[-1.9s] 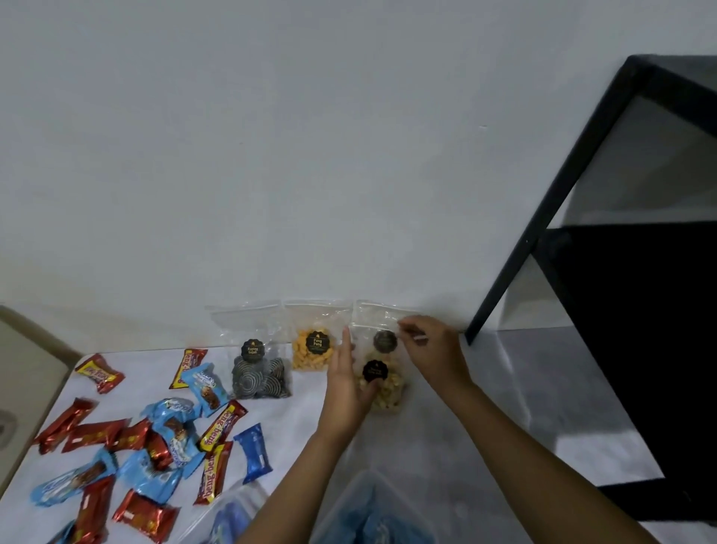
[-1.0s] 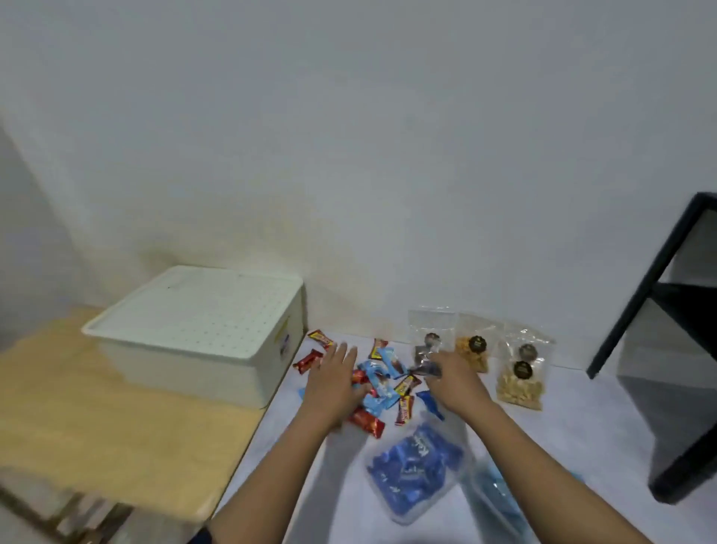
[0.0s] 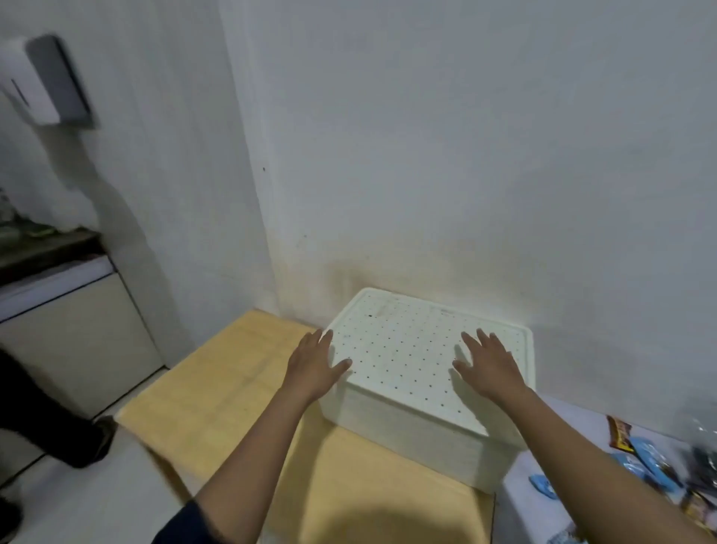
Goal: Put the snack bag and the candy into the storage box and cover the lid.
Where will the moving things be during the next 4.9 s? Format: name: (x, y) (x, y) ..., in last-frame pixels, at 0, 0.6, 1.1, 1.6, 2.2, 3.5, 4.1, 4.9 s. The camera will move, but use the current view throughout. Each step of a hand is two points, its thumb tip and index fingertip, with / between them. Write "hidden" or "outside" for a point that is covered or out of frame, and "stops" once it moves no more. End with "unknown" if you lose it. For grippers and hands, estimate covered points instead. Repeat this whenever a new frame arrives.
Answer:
white perforated box lid: (426, 357) (421, 357) (422, 350) (331, 325) (180, 363) (281, 353) stops
left hand: (349, 359)/(326, 327) (355, 352)/(337, 316) (352, 345)/(334, 309) (258, 351)/(231, 318) (94, 394)/(68, 374) (201, 317)/(193, 285) (604, 467)/(587, 395) outside
right hand: (453, 359)/(463, 329) (485, 387)/(533, 376) (487, 384)/(537, 368) (391, 342)/(436, 305) (218, 362)/(255, 332) (258, 318)/(273, 293) outside outside

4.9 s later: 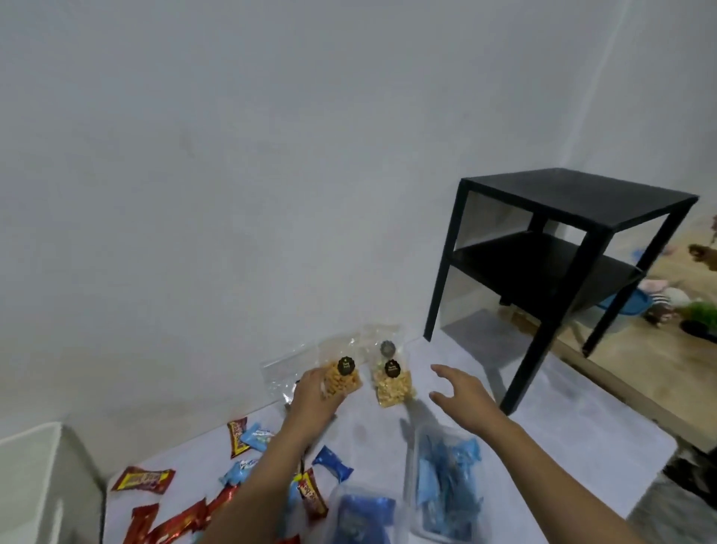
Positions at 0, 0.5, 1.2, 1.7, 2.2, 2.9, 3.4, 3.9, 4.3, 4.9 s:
clear bag of dark swirl snacks: (291, 378) (291, 378) (310, 395) (320, 394) (274, 370) outside outside outside (9, 506) (6, 511)
clear bag of pale yellow snacks: (392, 378) (392, 378) (393, 381) (396, 382) (363, 354) outside (2, 518) (7, 538) (23, 539) (25, 536)
left hand: (344, 392)/(331, 370) (281, 383)/(259, 377) (279, 372)/(273, 375) (286, 368)/(286, 364) (227, 332)/(231, 324) outside outside outside outside outside
right hand: (429, 392)/(431, 363) (401, 350)/(411, 328) (391, 346)/(399, 336) (402, 343)/(403, 342) (358, 317)/(359, 318) outside (35, 465)/(25, 471) (35, 478)/(27, 483) (48, 472)/(47, 477) (52, 460)/(45, 462)

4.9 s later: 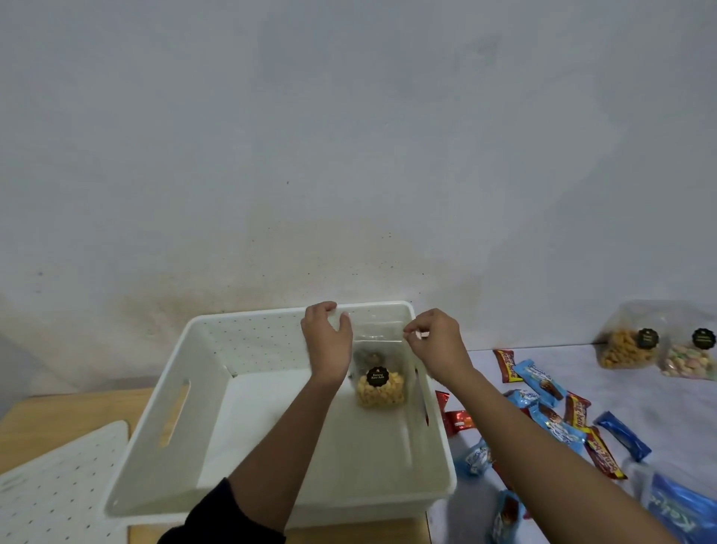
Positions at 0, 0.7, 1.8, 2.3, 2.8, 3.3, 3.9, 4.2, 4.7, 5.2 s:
clear bag of orange snacks: (630, 340) (630, 340) (664, 344) (631, 313) (362, 309) (334, 394) (379, 391) (375, 400) (370, 416) (383, 415)
clear bag of pastel snacks: (692, 351) (692, 351) (715, 362) outside (471, 292) (384, 408) (386, 421) (386, 426) (386, 436) (387, 439)
left hand: (343, 310)/(336, 304) (600, 303)/(586, 296) (652, 326)/(653, 327) (627, 270)/(636, 269) (344, 258)/(349, 259) (307, 344)/(316, 343) (355, 351)/(369, 349) (352, 355)/(370, 355) (355, 362)/(361, 372) (361, 370)/(368, 378)
right hand: (409, 331)/(403, 331) (689, 321)/(683, 309) outside outside (494, 231)/(493, 235) (399, 360)/(398, 364) (406, 372)/(408, 371) (409, 370)/(412, 364) (415, 378)/(408, 383) (418, 386)/(406, 384)

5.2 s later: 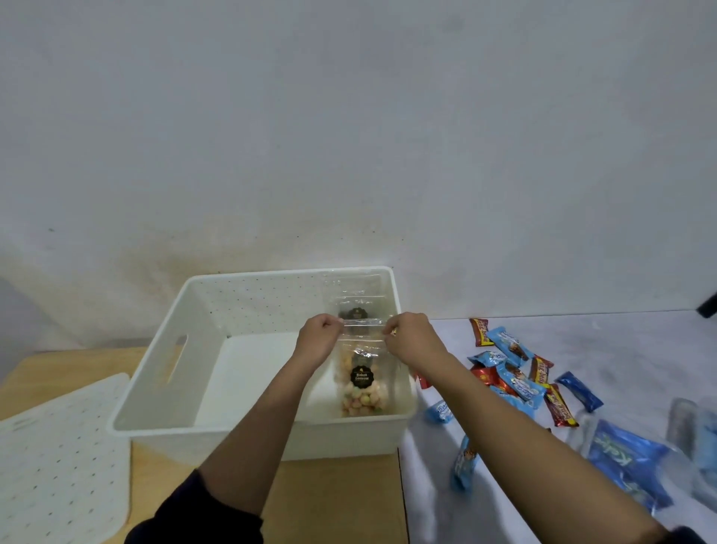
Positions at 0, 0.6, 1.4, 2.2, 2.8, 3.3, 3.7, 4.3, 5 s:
clear tub of light blue candies: (695, 440) (695, 440) outside (650, 452) (651, 445) (543, 299) (315, 268) (285, 345) (280, 350)
clear tub of dark blue candies: (627, 462) (627, 462) (625, 484) (670, 518) (666, 513) (548, 360) (313, 322) (282, 387) (281, 393)
left hand: (342, 322)/(348, 329) (545, 311)/(536, 301) (631, 492)/(586, 450) (670, 457)/(650, 432) (683, 464)/(642, 418) (546, 327)/(521, 278) (256, 284)/(252, 246) (242, 349)/(234, 316) (203, 311)/(197, 279)
right hand: (393, 337)/(382, 337) (624, 340)/(611, 311) outside outside outside (637, 351)/(646, 288) (324, 303)/(340, 249) (279, 368)/(302, 319) (274, 368)/(292, 319)

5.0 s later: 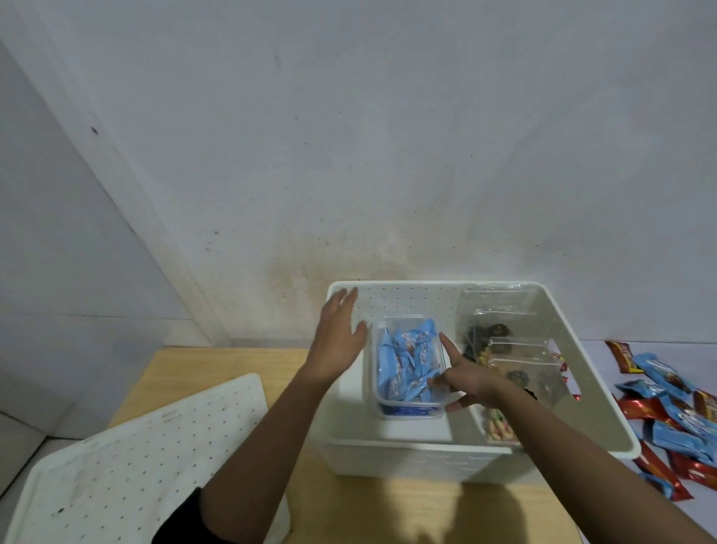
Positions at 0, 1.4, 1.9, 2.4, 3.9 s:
clear tub of light blue candies: (408, 361) (367, 355) (356, 354) stops
clear tub of dark blue candies: (409, 406) (366, 396) (359, 387) stops
handful of blue and red wrapped candies: (642, 470) (642, 470) (642, 470) (651, 473) (562, 393)
left hand: (365, 320)/(354, 287) (334, 322)/(331, 298) (611, 261)/(602, 238) outside/(659, 418) (620, 395)/(590, 364)
right hand: (430, 383)/(437, 332) (394, 365)/(406, 321) (668, 300)/(669, 261) outside (686, 410)/(669, 394)

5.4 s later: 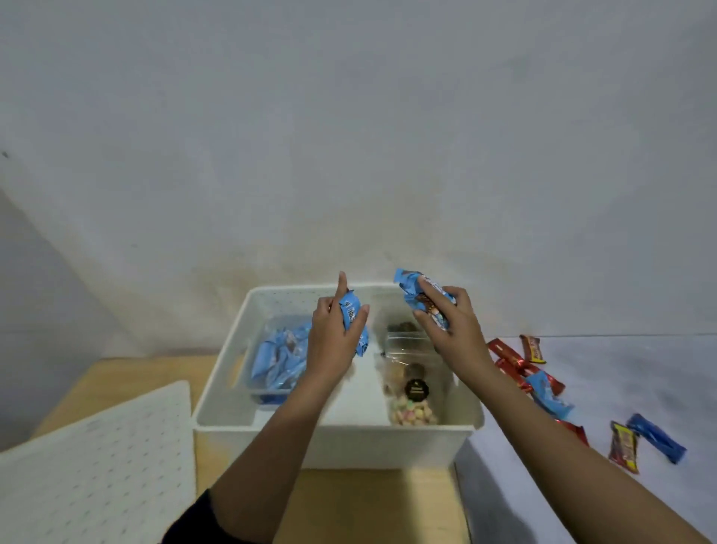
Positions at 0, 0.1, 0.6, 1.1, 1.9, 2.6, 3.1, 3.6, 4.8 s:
handful of blue and red wrapped candies: (353, 320) (334, 329) (328, 339) (337, 384) stops
handful of mostly light blue wrapped candies: (423, 296) (393, 305) (368, 316) (372, 377) stops
bunch of mostly red wrapped candies: (536, 381) (536, 381) (536, 381) (536, 381) (536, 381) (530, 370) (521, 369) (520, 366) (520, 353)
left hand: (366, 303)/(338, 269) (348, 311)/(322, 278) (339, 311)/(313, 297) (364, 291)/(358, 285) (582, 436)/(534, 382) (531, 373)/(508, 346) (535, 392)/(498, 352) (528, 385)/(491, 341) (494, 361)/(487, 343)
right hand: (415, 310)/(417, 277) (388, 317)/(389, 285) (350, 323)/(363, 301) (420, 312)/(418, 288) (627, 460)/(638, 402) (536, 389)/(533, 350) (532, 380)/(519, 346) (540, 376)/(535, 359) (542, 368)/(536, 351)

